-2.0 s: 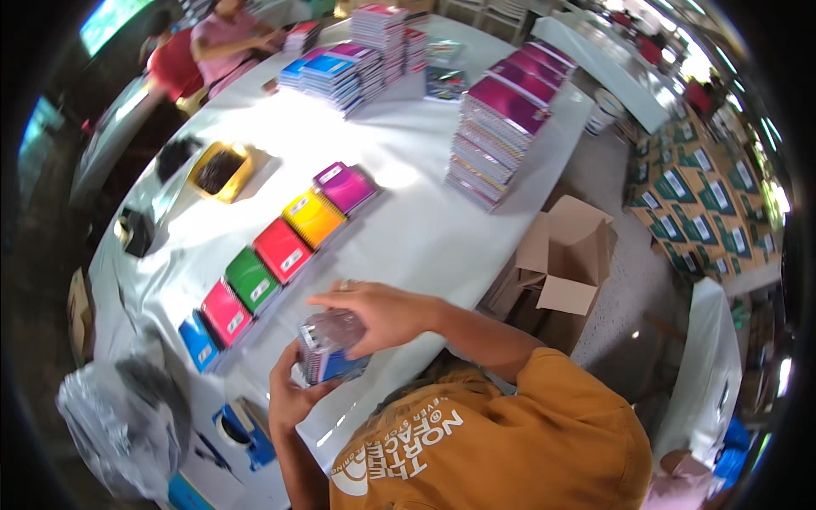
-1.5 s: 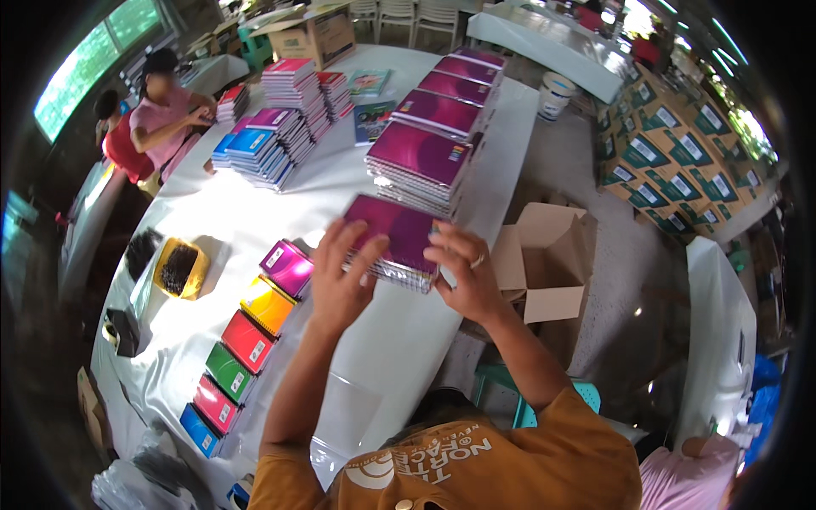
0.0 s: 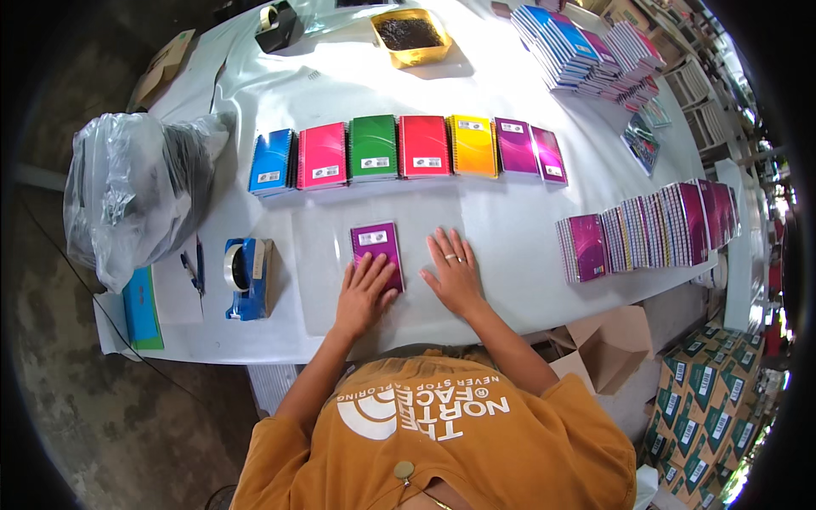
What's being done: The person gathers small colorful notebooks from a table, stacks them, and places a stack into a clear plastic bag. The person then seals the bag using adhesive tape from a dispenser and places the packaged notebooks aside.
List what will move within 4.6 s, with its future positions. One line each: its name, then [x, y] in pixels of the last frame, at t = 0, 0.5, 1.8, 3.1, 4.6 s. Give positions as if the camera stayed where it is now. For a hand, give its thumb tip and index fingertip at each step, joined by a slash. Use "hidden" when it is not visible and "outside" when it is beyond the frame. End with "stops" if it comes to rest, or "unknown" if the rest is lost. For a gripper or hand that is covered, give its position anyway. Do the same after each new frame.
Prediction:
purple spiral notebook: [377, 256] [382, 258] [359, 268] [359, 268] hidden
red spiral notebook: [423, 145] [423, 145] [436, 137] [410, 250] [381, 265]
green spiral notebook: [374, 147] [374, 147] [374, 147] [360, 273] [357, 282]
pink spiral notebook: [323, 154] [323, 154] [323, 154] [323, 154] [303, 140]
left hand: [393, 295]/[393, 268] [388, 278]/[385, 252] [384, 185]/[381, 148] [362, 260]/[348, 236] [293, 170]/[289, 155]
right hand: [424, 273]/[432, 239] [483, 162]/[506, 153] [434, 153]/[457, 141] [427, 256]/[422, 250] [405, 276]/[414, 265]

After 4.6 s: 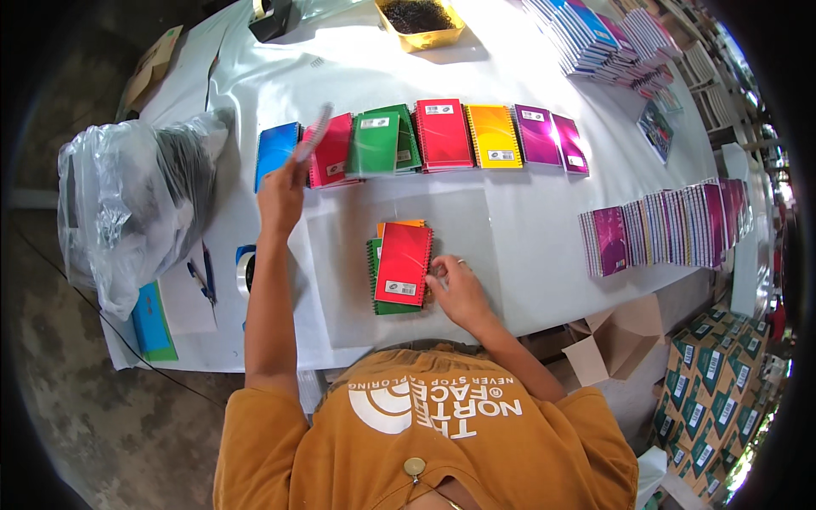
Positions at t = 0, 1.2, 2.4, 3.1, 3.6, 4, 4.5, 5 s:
pink spiral notebook: [314, 135] [405, 260] [425, 262] [425, 262] [393, 228] hidden hidden hidden
green spiral notebook: [375, 142] [375, 142] [397, 266] [387, 258] [377, 256] hidden hidden hidden
red spiral notebook: [442, 133] [442, 133] [425, 133] [417, 271] [411, 274] [412, 271] [413, 267] [414, 263]
stack of assorted colorful notebooks: hidden [403, 263] [402, 265] [410, 267] [405, 271] [411, 281] [409, 278] [412, 264]
left hand: [303, 167]/[298, 151] [388, 279]/[361, 249] [388, 264]/[383, 229] [382, 275]/[366, 233] [399, 283]/[364, 252] [416, 303]/[389, 257] [411, 287]/[397, 260] [277, 160]/[247, 168]
right hand: [429, 275]/[437, 262] [421, 275]/[442, 238] [436, 160]/[431, 136] [438, 244]/[449, 225] [403, 272]/[411, 250] [405, 301]/[419, 256] [407, 296]/[417, 249] [412, 265]/[416, 246]

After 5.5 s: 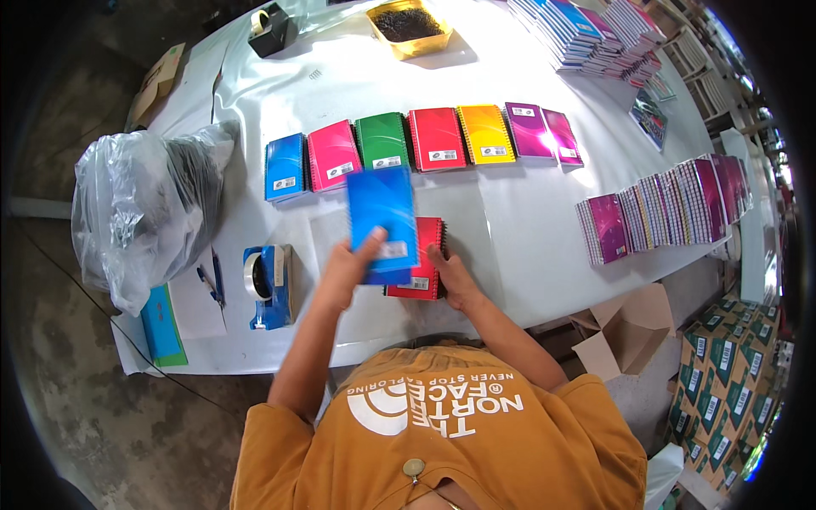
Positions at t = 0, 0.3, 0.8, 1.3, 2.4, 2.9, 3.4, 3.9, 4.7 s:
blue spiral notebook: [381, 222] [409, 250] [413, 273] hidden hidden [400, 256] stops
stack of assorted colorful notebooks: [418, 261] [411, 258] [413, 263] [406, 281] [409, 280] [400, 259] stops
left hand: [380, 232]/[381, 243] [411, 266]/[380, 266] [413, 289]/[388, 246] [424, 304]/[385, 253] [410, 292]/[402, 265] [413, 280]/[406, 271] [413, 285]/[386, 281] [349, 272]/[326, 258] [320, 263]/[314, 263]
right hand: [426, 245]/[419, 246] [417, 257]/[414, 248] [424, 291]/[425, 234] [408, 308]/[423, 246] [409, 297]/[422, 249] [397, 266]/[419, 272] [403, 271]/[438, 273] [465, 255]/[478, 231] [469, 241]/[468, 245]

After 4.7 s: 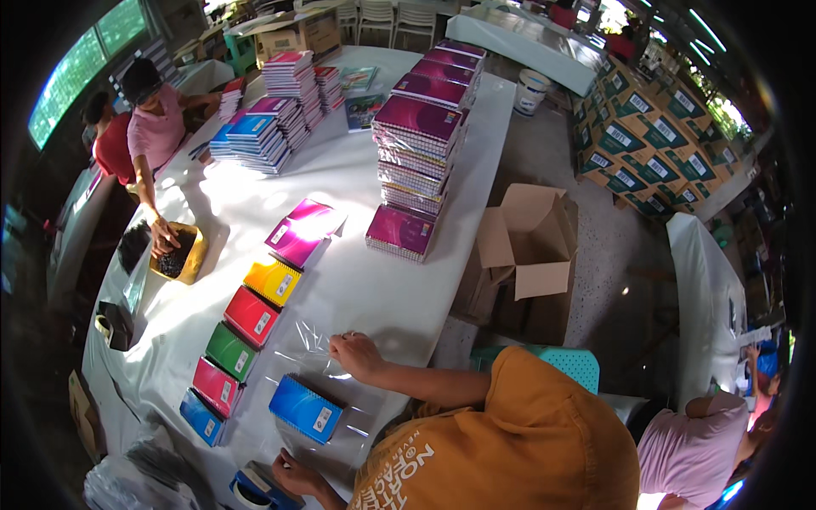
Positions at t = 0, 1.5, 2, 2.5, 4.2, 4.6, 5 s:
clear plastic wrapping sheet: [312, 389] [297, 411] [302, 414] [300, 411] [304, 422] stops
left hand: [281, 454]/[278, 457] [324, 412]/[319, 415] [266, 384]/[249, 375] [243, 399]/[241, 400] [256, 507]/[268, 500] [283, 429]/[289, 437] [290, 430]/[268, 430]
right hand: [336, 351]/[339, 354] [315, 409]/[328, 407] [314, 416]/[324, 409] [315, 414]/[326, 407] [330, 413]/[284, 395] [331, 417]/[283, 400] [318, 410]/[282, 368]

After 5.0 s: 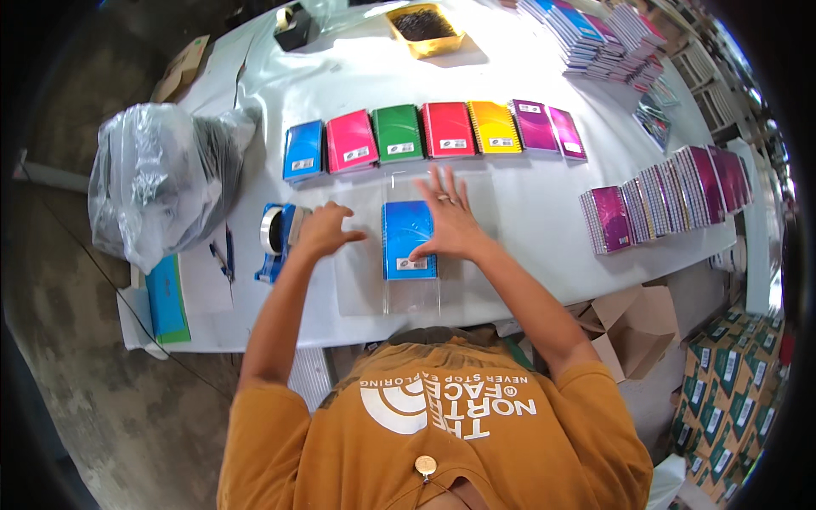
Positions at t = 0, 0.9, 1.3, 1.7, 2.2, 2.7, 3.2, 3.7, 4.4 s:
stack of assorted colorful notebooks: [409, 240] [419, 228] [425, 226] [412, 226] [417, 223] [414, 224] [404, 227] [386, 236] [390, 228]
clear plastic wrapping sheet: [411, 245] [419, 228] [425, 226] [410, 236] [415, 232] [415, 229] [403, 238] [386, 233] [389, 226]
left hand: [369, 236]/[349, 216] [437, 261]/[406, 213] [417, 225]/[422, 210] [268, 254]/[256, 250] [275, 282]/[290, 283] [403, 236]/[412, 261] [423, 265]/[418, 285] [359, 238]/[354, 210] [378, 250]/[363, 230]
right hand: [415, 249]/[428, 190] [414, 245]/[428, 207] [425, 237]/[426, 219] [426, 244]/[421, 242] [427, 239]/[426, 240] [424, 245]/[424, 242] [400, 245]/[391, 191] [399, 249]/[392, 193] [399, 214]/[413, 186]

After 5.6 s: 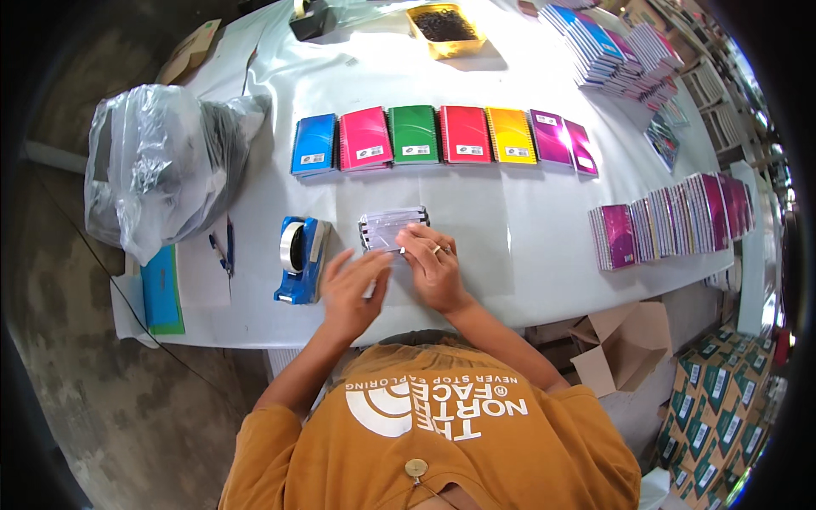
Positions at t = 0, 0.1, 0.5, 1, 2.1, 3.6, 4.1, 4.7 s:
stack of assorted colorful notebooks: [393, 229] [395, 229] [398, 229] [396, 229] [495, 196] [634, 234] stops
clear plastic wrapping sheet: [393, 229] [395, 229] [398, 229] [396, 229] [495, 196] [634, 234] stops
purple spiral notebook: [581, 148] [581, 148] [581, 148] [581, 148] [581, 148] [454, 219] [421, 245] [427, 253]
left hand: [375, 269]/[378, 252] [318, 263]/[308, 246] [277, 289]/[291, 290] [328, 248]/[352, 256] [267, 261]/[234, 261] [418, 272]/[392, 239] [419, 273]/[411, 245] [486, 156]/[464, 127]
right hand: [408, 252]/[401, 238] [411, 252]/[401, 246] [413, 248]/[407, 248] [409, 250]/[409, 237] [518, 229]/[534, 178] [471, 229]/[469, 219] [465, 241]/[475, 213] [509, 158]/[539, 143]

